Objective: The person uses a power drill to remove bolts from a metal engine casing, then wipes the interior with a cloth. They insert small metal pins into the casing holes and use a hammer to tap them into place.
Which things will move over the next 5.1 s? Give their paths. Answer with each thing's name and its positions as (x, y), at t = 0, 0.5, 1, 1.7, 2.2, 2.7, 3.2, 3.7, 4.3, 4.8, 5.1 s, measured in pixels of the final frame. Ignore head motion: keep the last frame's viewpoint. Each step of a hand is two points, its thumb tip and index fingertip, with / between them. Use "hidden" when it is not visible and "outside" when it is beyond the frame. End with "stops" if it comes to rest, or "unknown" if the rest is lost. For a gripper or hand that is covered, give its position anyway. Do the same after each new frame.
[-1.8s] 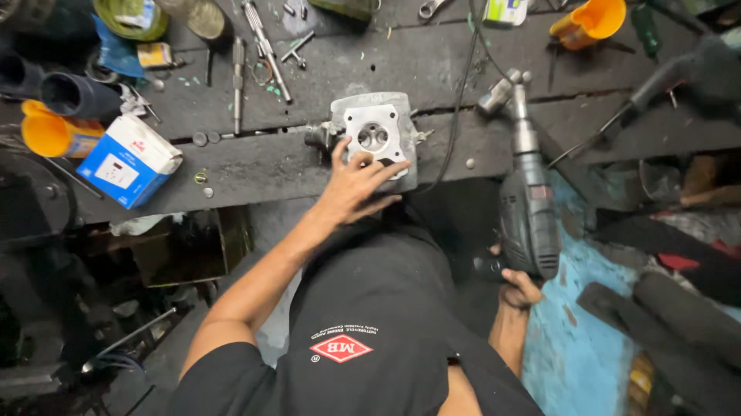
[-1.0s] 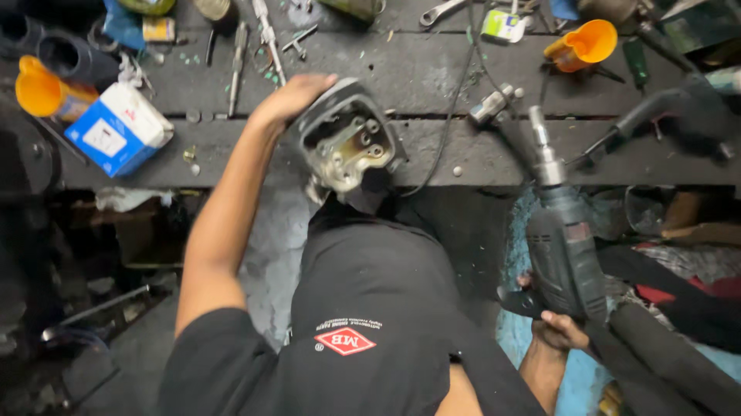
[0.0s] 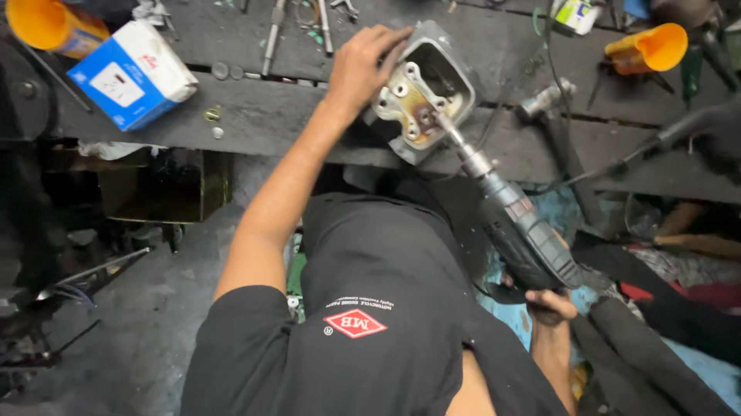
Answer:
silver metal engine casing: (421, 97) (424, 94) (421, 94) (416, 94) (414, 91) (420, 85) (416, 91) (401, 100) (410, 98) (409, 91) (409, 88)
gray power drill with silver bit: (523, 231) (508, 226) (534, 221) (520, 219) (524, 210) (534, 189) (521, 215) (546, 236) (533, 201) (542, 180) (543, 170)
right hand: (536, 299)/(543, 237) (524, 288)/(512, 238) (545, 279)/(539, 223) (545, 274)/(540, 210) (551, 267)/(548, 194) (570, 249)/(553, 167) (550, 271)/(539, 211) (574, 295)/(557, 238) (562, 259)/(562, 192) (582, 238)/(568, 166) (585, 227)/(567, 154)

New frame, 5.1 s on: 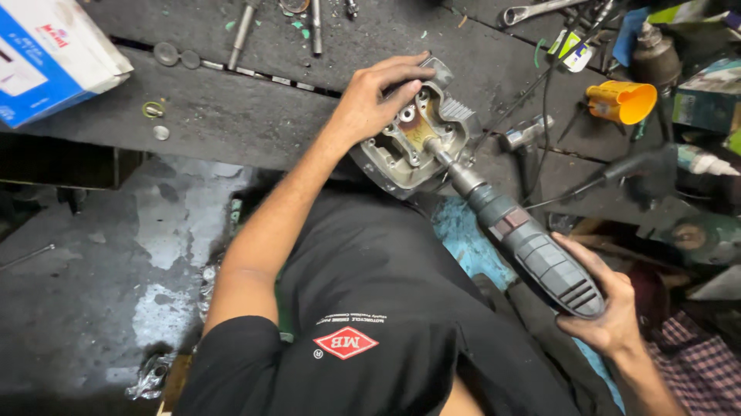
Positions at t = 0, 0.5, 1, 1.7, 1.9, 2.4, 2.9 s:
silver metal engine casing: (412, 129) (409, 131) (427, 144) (378, 191) (358, 223) (329, 247) (334, 230)
gray power drill with silver bit: (533, 248) (530, 244) (534, 285) (529, 306) (521, 296) (521, 256) (521, 261)
left hand: (417, 88)/(429, 71) (416, 89)/(424, 74) (420, 208)/(416, 182) (327, 184)/(326, 173) (304, 212)/(310, 214) (278, 245)/(279, 260) (306, 197)/(302, 211)
right hand: (562, 317)/(561, 242) (558, 310)/(554, 234) (542, 344)/(524, 287) (517, 362)/(516, 306) (512, 354)/(504, 300) (525, 310)/(503, 274) (529, 316)/(505, 277)

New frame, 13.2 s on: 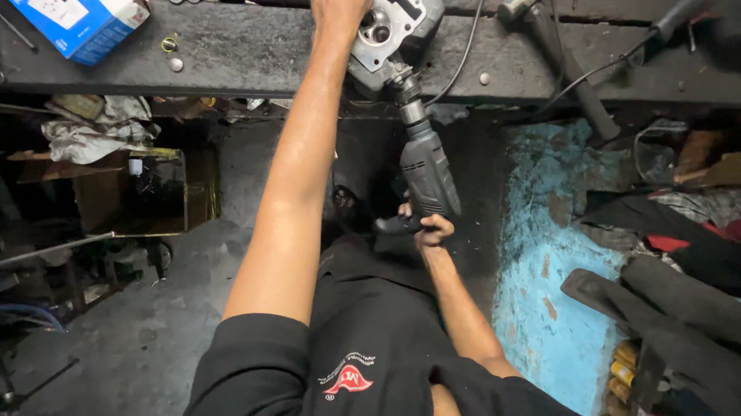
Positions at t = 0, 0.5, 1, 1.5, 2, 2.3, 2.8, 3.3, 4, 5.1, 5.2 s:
silver metal engine casing: hidden hidden (385, 23) (370, 51) (346, 39) (346, 36) (369, 45) (391, 32) (392, 40) (375, 41) (371, 27)
gray power drill with silver bit: (428, 171) (466, 172) (518, 203) (511, 130) (368, 42) (373, 48) (442, 69) outside outside outside outside
right hand: (431, 224)/(414, 193) (466, 220)/(478, 171) (538, 259)/(526, 218) (502, 200)/(527, 155) (402, 120)/(376, 48) (406, 120)/(392, 40) (456, 134)/(471, 67) (509, 74)/outside (496, 70)/outside (479, 70)/outside (480, 67)/outside

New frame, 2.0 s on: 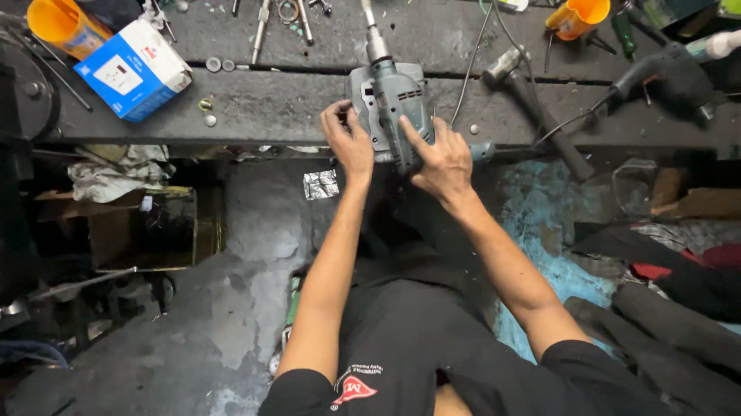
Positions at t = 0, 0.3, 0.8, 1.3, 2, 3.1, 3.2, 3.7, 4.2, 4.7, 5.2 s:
silver metal engine casing: (370, 106) (371, 104) (390, 110) (407, 99) (407, 104) (393, 106) (389, 95) (385, 52) (390, 45) (404, 54) (385, 61)
gray power drill with silver bit: (399, 113) (403, 117) (455, 130) (491, 61) (490, 61) (471, 63) (473, 61) (478, 34) stops
left hand: (351, 109)/(348, 103) (351, 110)/(348, 104) (354, 114)/(353, 105) (367, 99)/(367, 91) (367, 95)/(359, 95) (361, 88)/(338, 75) (355, 74)/(330, 61) (348, 38)/(335, 30) (357, 41)/(339, 19) (350, 65)/(354, 56) (331, 84)/(344, 88)
right hand: (419, 169)/(402, 116) (423, 169)/(413, 108) (464, 179)/(475, 126) (503, 129)/(487, 68) (492, 125)/(491, 67) (480, 127)/(487, 70) (481, 125)/(492, 68) (489, 85)/(494, 48) (454, 82)/(459, 44) (486, 25)/outside outside

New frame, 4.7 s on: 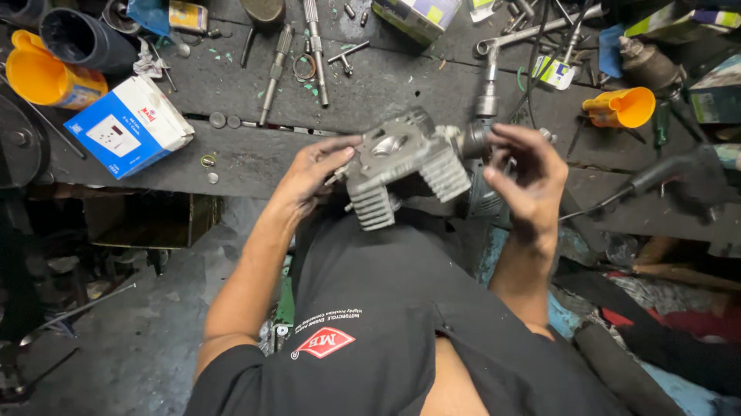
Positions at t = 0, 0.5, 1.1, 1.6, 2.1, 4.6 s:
silver metal engine casing: (403, 165) (386, 150) (389, 149) (383, 154) (395, 142) (379, 162)
left hand: (348, 157)/(355, 140) (328, 156)/(342, 158) (371, 117)/(381, 90) (350, 138)/(350, 114) (374, 101)/(407, 83) unknown
right hand: (488, 170)/(502, 124) (453, 97)/(452, 94) (436, 155)/(448, 160) (424, 121)/(425, 97) (432, 139)/(455, 122) (415, 145)/(428, 122)

